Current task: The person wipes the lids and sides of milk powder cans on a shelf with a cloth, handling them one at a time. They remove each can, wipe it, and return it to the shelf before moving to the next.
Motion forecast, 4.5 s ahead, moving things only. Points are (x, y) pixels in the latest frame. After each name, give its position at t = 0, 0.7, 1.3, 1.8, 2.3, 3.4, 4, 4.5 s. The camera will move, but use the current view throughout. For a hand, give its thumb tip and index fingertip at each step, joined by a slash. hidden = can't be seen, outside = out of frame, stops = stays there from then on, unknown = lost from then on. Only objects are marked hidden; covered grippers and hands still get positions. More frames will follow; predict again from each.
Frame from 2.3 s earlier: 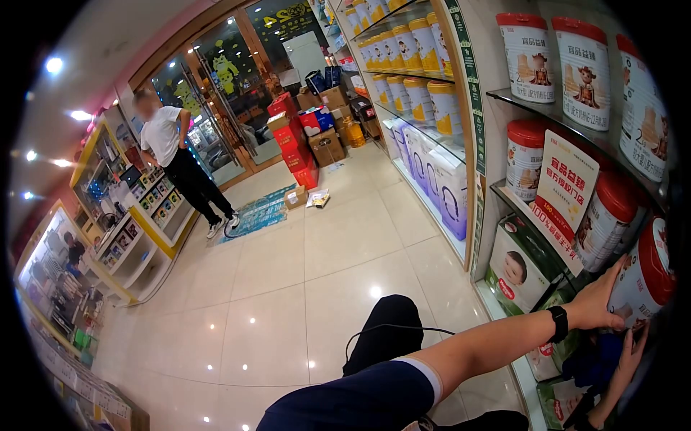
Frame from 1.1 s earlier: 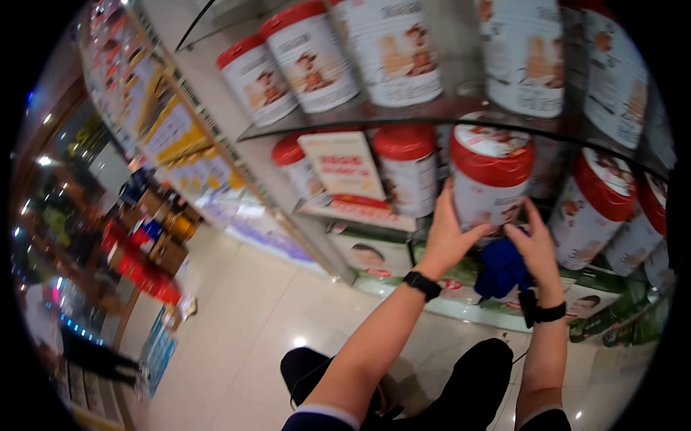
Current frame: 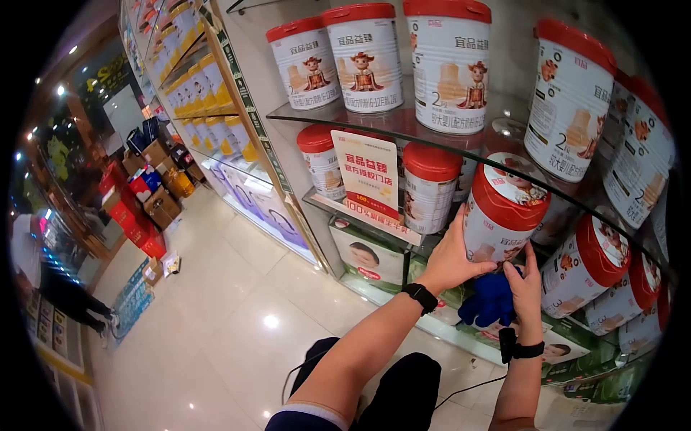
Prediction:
blue cloth: (487, 301) (487, 299) (489, 298) (489, 299) (493, 319) (482, 374) (510, 378) (419, 351)
small milk powder can with plain red lid: (430, 189) (430, 189) (430, 189) (430, 189) (431, 177) (433, 195) (443, 321) (415, 353)
left hand: (491, 267)/(458, 204) (481, 265)/(458, 208) (487, 265)/(464, 213) (474, 257)/(453, 206) (456, 202)/(400, 165) (462, 230)/(398, 173) (436, 356)/(430, 278) (414, 384)/(441, 328)
right hand: (506, 264)/(524, 237) (514, 262)/(526, 242) (515, 267)/(526, 242) (517, 273)/(532, 247) (516, 291)/(530, 266) (529, 343)/(510, 338) (533, 390)/(555, 352) (418, 363)/(419, 325)

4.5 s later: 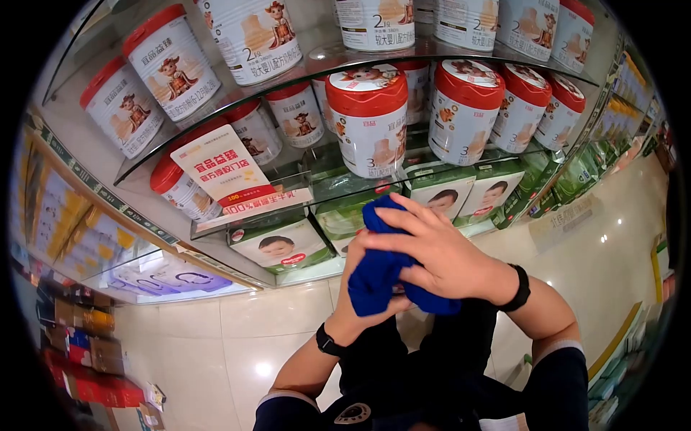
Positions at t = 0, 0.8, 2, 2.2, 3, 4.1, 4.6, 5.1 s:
blue cloth: (389, 264) (301, 177) (308, 180) (311, 183) (362, 236) (427, 211) (407, 203) (406, 200)
small milk powder can with plain red lid: (387, 275) (342, 316) (340, 307) (339, 306) (289, 235) (296, 135) (287, 139) (292, 134)
left hand: (412, 297)/(387, 236) (367, 344)/(307, 303) (364, 334)/(309, 293) (364, 335)/(307, 293) (317, 261)/(242, 222) (318, 126)/(261, 117) (310, 132)/(240, 128) (323, 134)/(252, 134)
right hand: (397, 275)/(367, 242) (273, 166)/(265, 155) (304, 162)/(282, 165) (311, 172)/(292, 178) (366, 231)/(356, 222) (426, 182)/(431, 142) (404, 168)/(412, 135) (402, 166)/(403, 140)

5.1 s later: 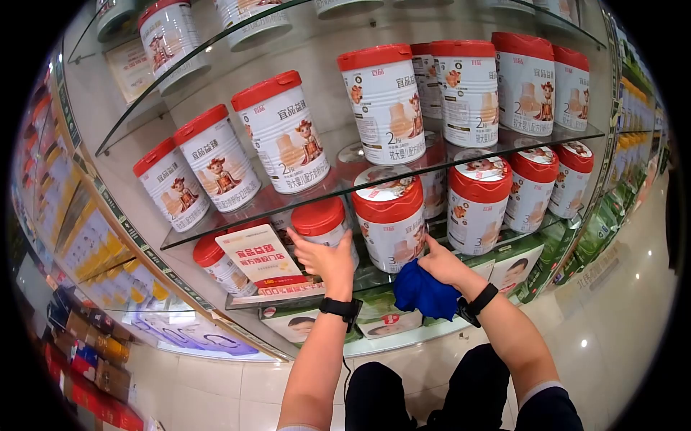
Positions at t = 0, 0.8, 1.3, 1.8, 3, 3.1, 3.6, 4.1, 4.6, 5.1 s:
blue cloth: (424, 291) (448, 298) (503, 289) (530, 207) (432, 357) (433, 338) (367, 385) (456, 332) (436, 230) (484, 219)
large milk powder can with cartoon lid: (477, 205) (477, 205) (477, 205) (476, 201) (383, 364) (391, 369) (392, 365) (389, 368) (388, 371) (384, 372)
left hand: (350, 234)/(288, 231) (444, 321)/(421, 292) (510, 308)/(515, 285) (486, 214)/(434, 183) (394, 390)/(350, 351) (398, 397)/(359, 355) (391, 384)/(372, 354) (398, 395)/(361, 356) (401, 400)/(359, 361) (396, 400)/(354, 361)
right hand: (420, 261)/(423, 235) (451, 271)/(442, 253) (512, 286)/(506, 277) (536, 211)/(535, 195) (429, 362)/(434, 342) (429, 347)/(432, 325) (393, 400)/(376, 396) (479, 341)/(463, 331) (425, 257)/(420, 246) (490, 238)/(481, 225)

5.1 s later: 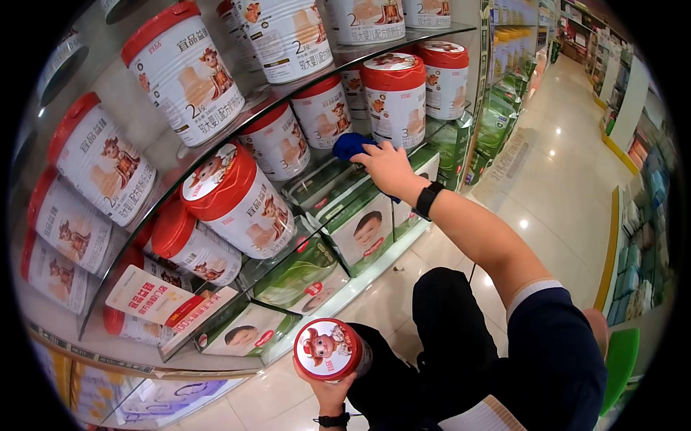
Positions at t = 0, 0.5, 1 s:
blue cloth: (356, 151) (400, 147) (312, 187)
right hand: (371, 168)/(355, 159) (403, 154)/(393, 127) (342, 198)/(315, 187)

